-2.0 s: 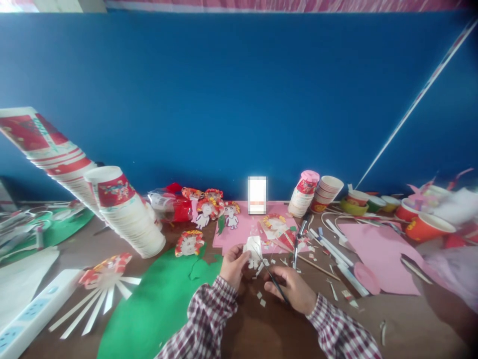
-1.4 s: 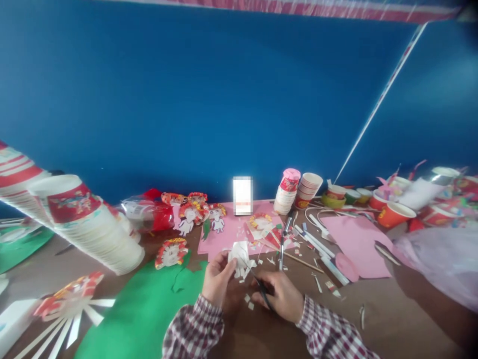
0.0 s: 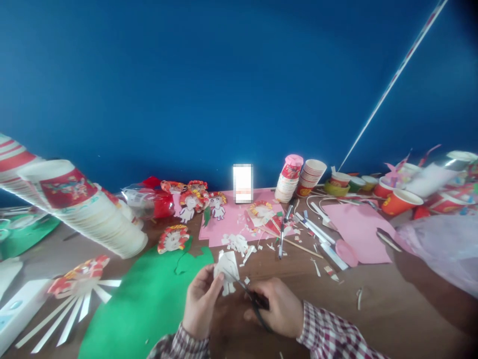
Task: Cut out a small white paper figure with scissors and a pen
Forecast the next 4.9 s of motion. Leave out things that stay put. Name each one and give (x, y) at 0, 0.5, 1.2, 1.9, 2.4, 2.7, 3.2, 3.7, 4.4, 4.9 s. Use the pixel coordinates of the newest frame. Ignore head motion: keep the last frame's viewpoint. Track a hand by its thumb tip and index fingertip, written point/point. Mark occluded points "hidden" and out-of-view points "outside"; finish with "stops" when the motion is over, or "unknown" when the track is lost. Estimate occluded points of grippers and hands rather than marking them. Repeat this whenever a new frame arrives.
small white paper figure: (227, 271) (227, 256) stops
black-handled scissors: (249, 295) (246, 280) stops
left hand: (224, 273)/(221, 267) (224, 258)/(221, 253) stops
right hand: (247, 314)/(253, 310) (241, 296)/(247, 290) stops

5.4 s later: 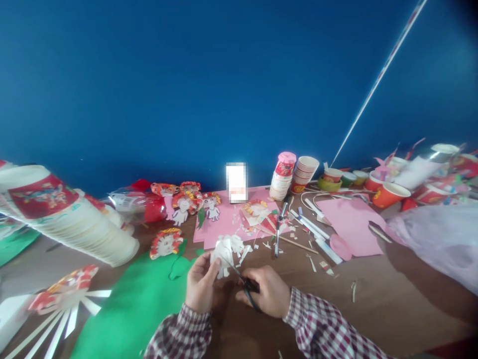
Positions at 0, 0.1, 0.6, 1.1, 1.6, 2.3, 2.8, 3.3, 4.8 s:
left hand: (220, 259)/(217, 253) (220, 259)/(217, 253) (221, 260)/(219, 253) (222, 259)/(219, 253) (222, 259)/(218, 254) (223, 260)/(220, 255) (224, 261)/(220, 254) (209, 253)/(218, 253) (223, 260)/(220, 256)

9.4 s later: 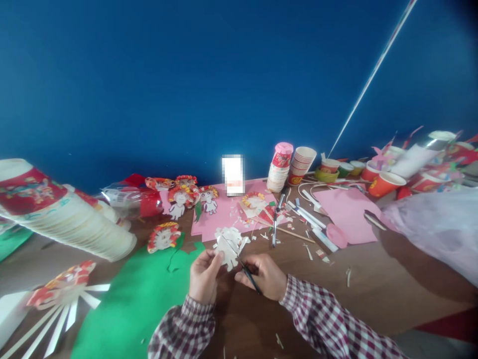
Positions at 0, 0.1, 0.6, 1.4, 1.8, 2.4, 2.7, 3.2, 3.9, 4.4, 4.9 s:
small white paper figure: (228, 251) (228, 251) (229, 250) (235, 249) (234, 249) (233, 253) (232, 252) (233, 249) (233, 250) (216, 243) (222, 244)
left hand: (223, 252)/(217, 256) (224, 252)/(217, 256) (225, 249)/(222, 250) (232, 243)/(228, 246) (231, 244)/(227, 247) (230, 243)/(227, 244) (231, 242)/(228, 245) (230, 242)/(228, 243) (232, 243)/(228, 242) (216, 239)/(211, 236) (224, 242)/(219, 233)
right hand: (235, 281)/(242, 280) (235, 280)/(241, 280) (236, 278)/(238, 276) (238, 274)/(241, 272) (238, 273)/(242, 274) (237, 276)/(241, 276) (237, 277)/(237, 273) (237, 276)/(235, 269) (237, 279)/(240, 273) stops

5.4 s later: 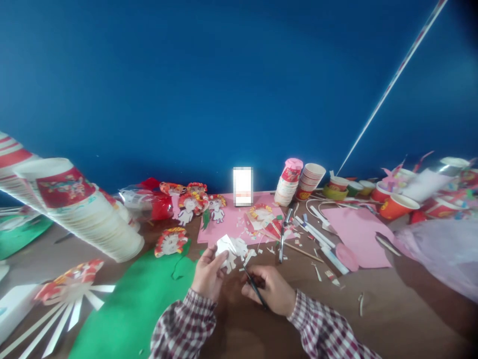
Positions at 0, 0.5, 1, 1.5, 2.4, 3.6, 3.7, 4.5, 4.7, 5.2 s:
small white paper figure: (228, 252) (231, 258) (231, 262) (229, 263) (242, 264) (227, 258) (225, 258) (238, 265) stops
black-handled scissors: (250, 280) (252, 275) (253, 279) (251, 281) (260, 261) (250, 281) (249, 281) (251, 274) stops
left hand: (230, 251)/(222, 245) (234, 255)/(231, 248) (236, 256)/(232, 251) (236, 258)/(232, 245) (240, 259)/(237, 256) (227, 250)/(226, 251) (226, 250)/(225, 250) (237, 257)/(235, 259) stops
right hand: (241, 295)/(244, 286) (243, 287)/(245, 282) (242, 289)/(244, 283) (242, 297)/(243, 288) (249, 272)/(254, 265) (240, 296)/(244, 290) (239, 295)/(244, 292) (243, 287)/(246, 284) stops

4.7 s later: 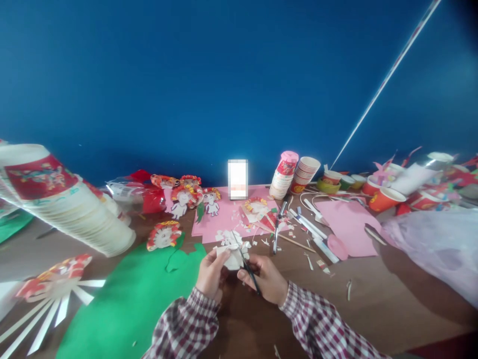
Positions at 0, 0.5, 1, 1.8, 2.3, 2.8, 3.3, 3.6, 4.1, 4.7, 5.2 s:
small white paper figure: (232, 257) (232, 258) (232, 258) (232, 258) (233, 258) (224, 249) (233, 256) (234, 258) (237, 266) stops
black-handled scissors: (246, 265) (246, 266) (246, 265) (246, 265) (247, 265) (247, 263) (258, 251) stops
left hand: (232, 249)/(230, 250) (233, 249)/(230, 252) (234, 249)/(231, 251) (234, 249)/(231, 252) (234, 249)/(231, 252) (222, 244)/(220, 243) (234, 254)/(233, 241) (235, 255)/(231, 244) (241, 259)/(236, 247) (244, 262)/(239, 249) (244, 262)/(242, 251)
right hand: (237, 277)/(240, 275) (236, 278)/(239, 275) (236, 277)/(238, 275) (236, 277)/(239, 275) (238, 276)/(244, 278) (238, 279)/(240, 269) (246, 261)/(247, 251) (246, 259)/(247, 251) (244, 269)/(246, 255) (244, 269)/(247, 254) (244, 269)/(245, 250)

